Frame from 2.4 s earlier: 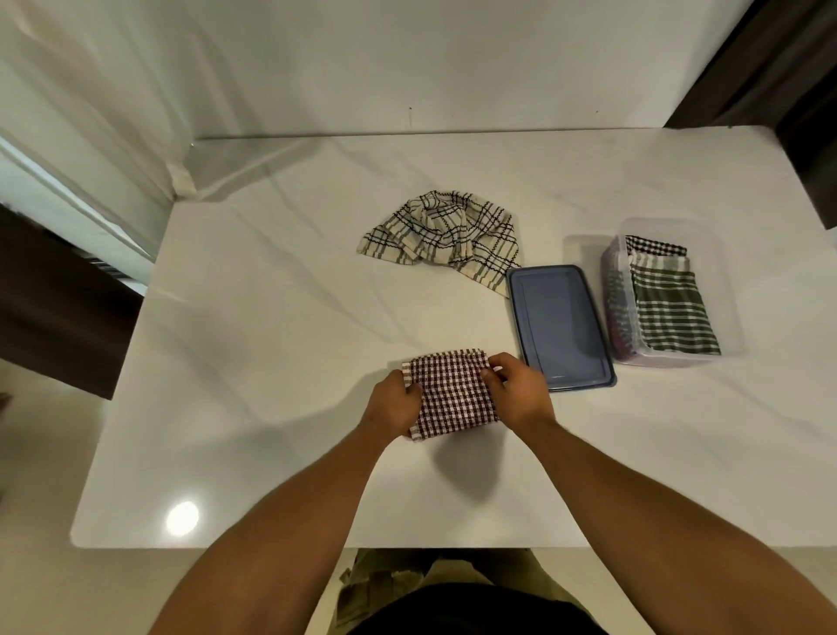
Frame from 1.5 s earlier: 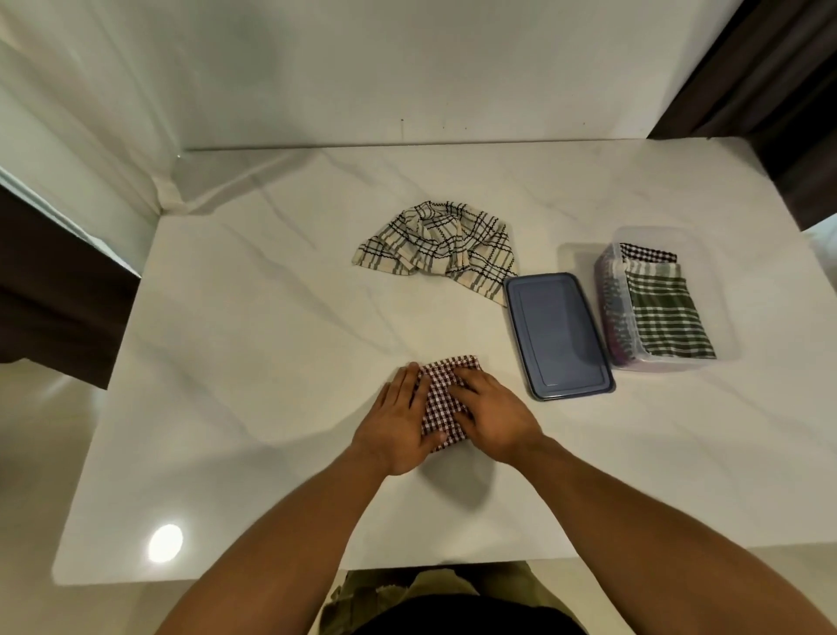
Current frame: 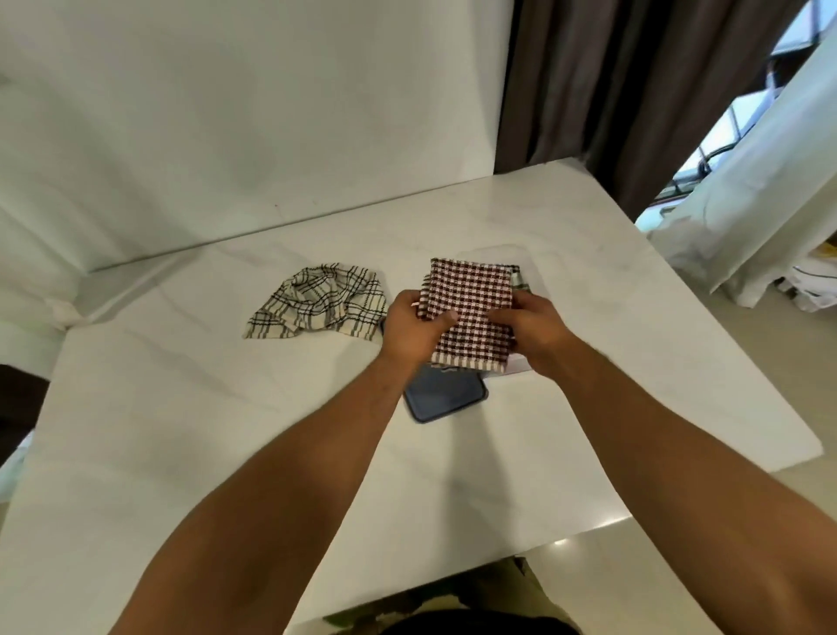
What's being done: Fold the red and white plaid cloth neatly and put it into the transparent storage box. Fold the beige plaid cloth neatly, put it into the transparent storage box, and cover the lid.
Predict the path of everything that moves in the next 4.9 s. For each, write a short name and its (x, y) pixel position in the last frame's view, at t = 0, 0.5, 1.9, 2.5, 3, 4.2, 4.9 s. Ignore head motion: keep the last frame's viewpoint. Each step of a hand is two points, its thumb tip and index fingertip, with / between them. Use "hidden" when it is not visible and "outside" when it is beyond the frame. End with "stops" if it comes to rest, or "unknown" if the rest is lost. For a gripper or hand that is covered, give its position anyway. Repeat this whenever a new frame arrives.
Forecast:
red and white checked cloth: (468, 314) (502, 286) (491, 294) (492, 285) (508, 293) stops
beige plaid cloth: (322, 301) (322, 301) (322, 301) (322, 301) (322, 301) (308, 298) (291, 378)
left hand: (455, 314)/(432, 301) (494, 278)/(490, 272) (498, 311)/(483, 281) (488, 307)/(478, 271) (379, 315)/(365, 290) (260, 331)/(266, 323) (260, 420)/(248, 400)
right hand: (489, 315)/(486, 301) (537, 285)/(522, 272) (513, 287)/(512, 277) (500, 308)/(498, 287) (433, 297)/(431, 284) (268, 335)/(258, 323) (308, 387)/(305, 397)

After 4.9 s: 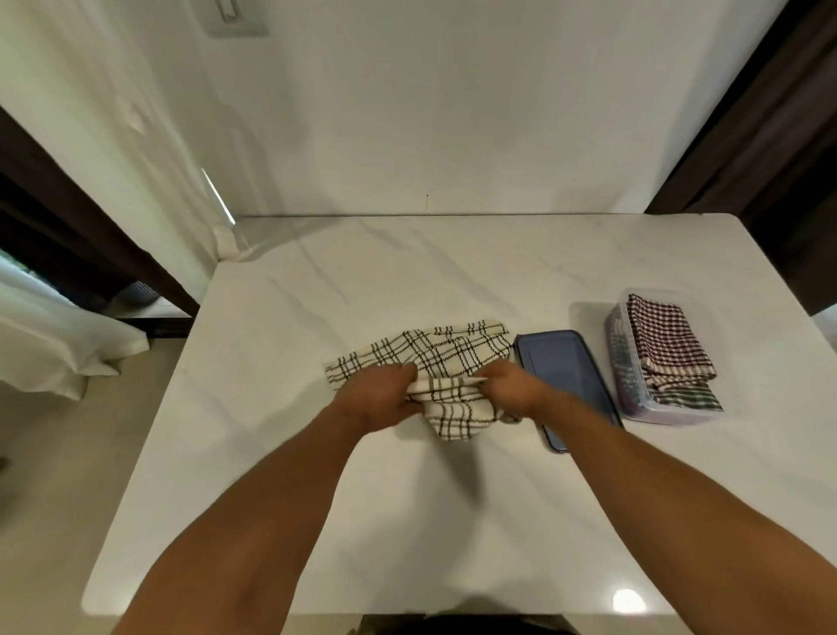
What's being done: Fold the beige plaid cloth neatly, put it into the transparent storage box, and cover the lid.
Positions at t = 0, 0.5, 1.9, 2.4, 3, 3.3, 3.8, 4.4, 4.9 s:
beige plaid cloth: (439, 371) (451, 330) (463, 400) (466, 394) (461, 394) (460, 402) (460, 400) (458, 379) (451, 343)
left hand: (423, 406)/(410, 383) (344, 314)/(354, 305) (363, 445)/(375, 447) (383, 407)/(380, 383) (377, 337)/(384, 335) (368, 343)/(374, 338) (375, 341)/(376, 339) (349, 361)/(356, 358) (354, 331)/(355, 327)
right hand: (482, 388)/(483, 398) (549, 295)/(542, 298) (576, 458)/(568, 446) (571, 364)/(572, 366) (566, 328)/(565, 331) (560, 334)/(553, 331) (557, 334)/(555, 329) (572, 334)/(563, 331) (582, 318)/(565, 312)

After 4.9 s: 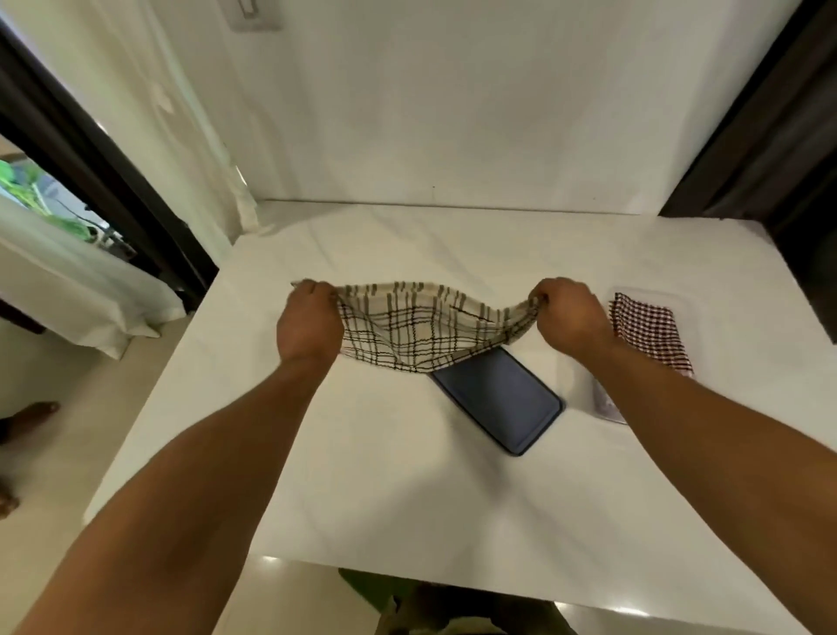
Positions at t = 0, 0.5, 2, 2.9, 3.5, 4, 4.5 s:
beige plaid cloth: (429, 326) (402, 336) (438, 398) (436, 337) (440, 357) (442, 368) (435, 358)
left hand: (324, 302)/(329, 299) (320, 317)/(329, 317) (324, 421)/(329, 413) (307, 302)/(311, 300) (392, 387)/(397, 431) (408, 427)/(411, 426) (392, 376)/(387, 388)
right hand: (548, 307)/(534, 301) (491, 335)/(486, 331) (563, 442)/(559, 431) (577, 299)/(580, 298) (419, 444)/(416, 422) (500, 477)/(491, 453) (496, 418)/(504, 421)

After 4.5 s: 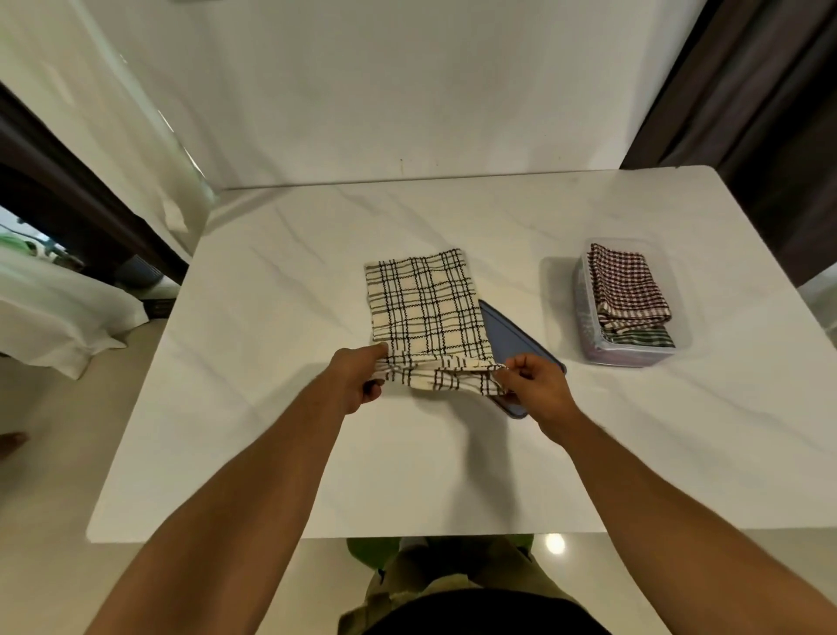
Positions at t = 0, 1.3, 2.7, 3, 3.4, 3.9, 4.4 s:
beige plaid cloth: (430, 325) (429, 301) (442, 278) (440, 295) (433, 301) stops
left hand: (389, 347)/(386, 359) (397, 262)/(395, 261) (421, 277)/(423, 280) (407, 311)/(410, 320) (392, 273)/(390, 274) (387, 271)/(389, 266) (399, 271)/(399, 271)
right hand: (496, 374)/(503, 376) (489, 213)/(484, 217) (494, 259)/(489, 265) (481, 297)/(477, 315) (465, 263)/(463, 270) (459, 260)/(452, 252) (451, 262)/(449, 260)

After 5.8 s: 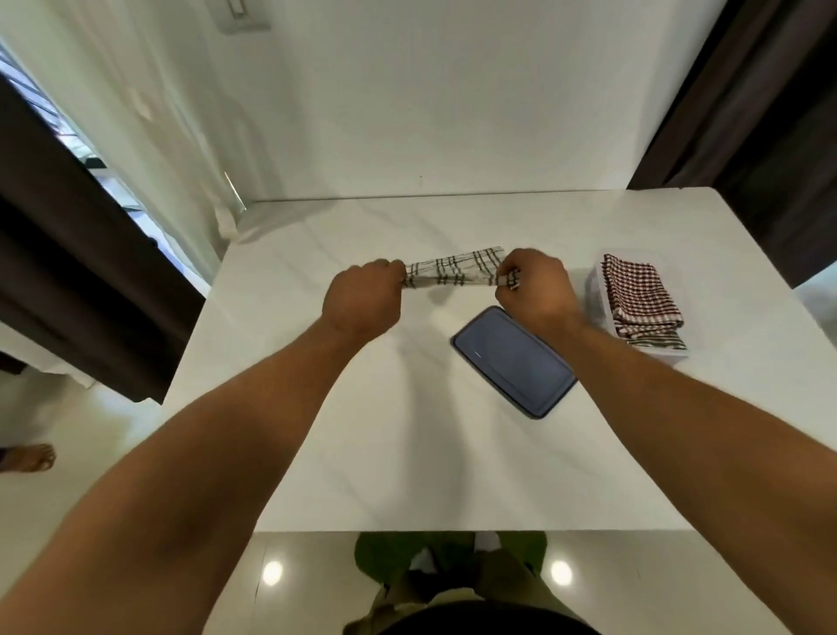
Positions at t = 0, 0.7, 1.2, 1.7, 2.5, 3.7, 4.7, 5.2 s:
beige plaid cloth: (452, 268) (461, 399) (467, 392) (464, 388) (472, 397) (582, 342) (654, 294) (656, 296)
left hand: (391, 295)/(395, 292) (427, 428)/(420, 432) (417, 376)/(415, 380) (414, 376)/(406, 377) (440, 393)/(429, 395) (577, 334)/(573, 340) (641, 292)/(622, 289) (630, 300)/(616, 281)
right hand: (507, 300)/(499, 292) (511, 436)/(514, 434) (516, 375)/(512, 374) (511, 361)/(518, 370) (508, 370)/(513, 375) (604, 325)/(593, 312) (673, 283)/(669, 269) (679, 305)/(681, 302)

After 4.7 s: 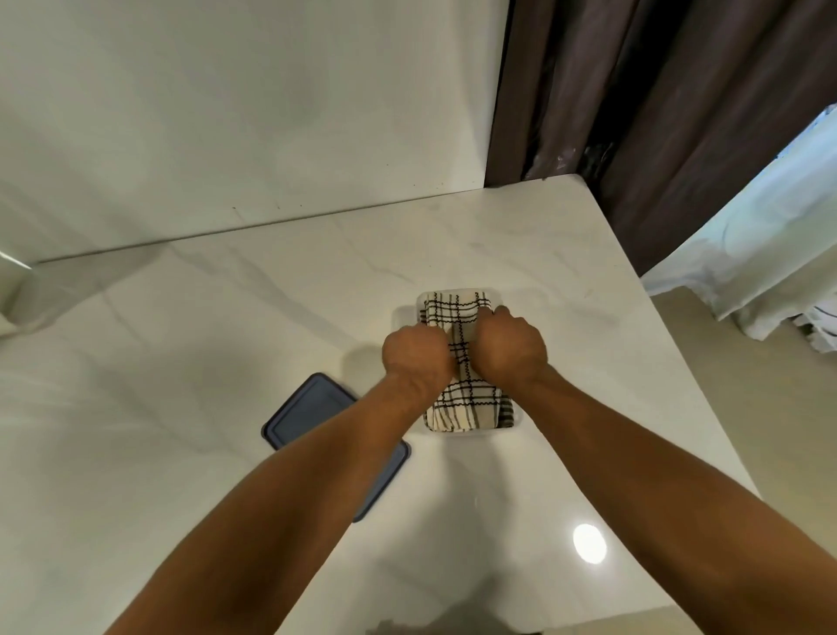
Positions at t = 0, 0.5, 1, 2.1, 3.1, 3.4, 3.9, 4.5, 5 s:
beige plaid cloth: (462, 360) (465, 361) (465, 371) (453, 363) (424, 407) (424, 407) (424, 407) (424, 407) hidden
blue plastic lid: (327, 432) (327, 432) (327, 432) (327, 432) (327, 432) (338, 450) (322, 408) (397, 332) (469, 366)
left hand: (448, 358)/(431, 353) (445, 363)/(430, 339) (455, 370)/(456, 330) (450, 422)/(440, 315) (302, 417)/(267, 411) (305, 456)/(278, 451) (285, 371)/(289, 385) (354, 312)/(343, 320) (422, 355)/(424, 369)
right hand: (487, 340)/(486, 318) (489, 371)/(494, 364) (487, 393)/(491, 363) (473, 417)/(464, 313) (378, 434)/(370, 401) (391, 465)/(389, 433) (356, 407)/(363, 412) (447, 341)/(439, 330) (528, 373)/(515, 390)

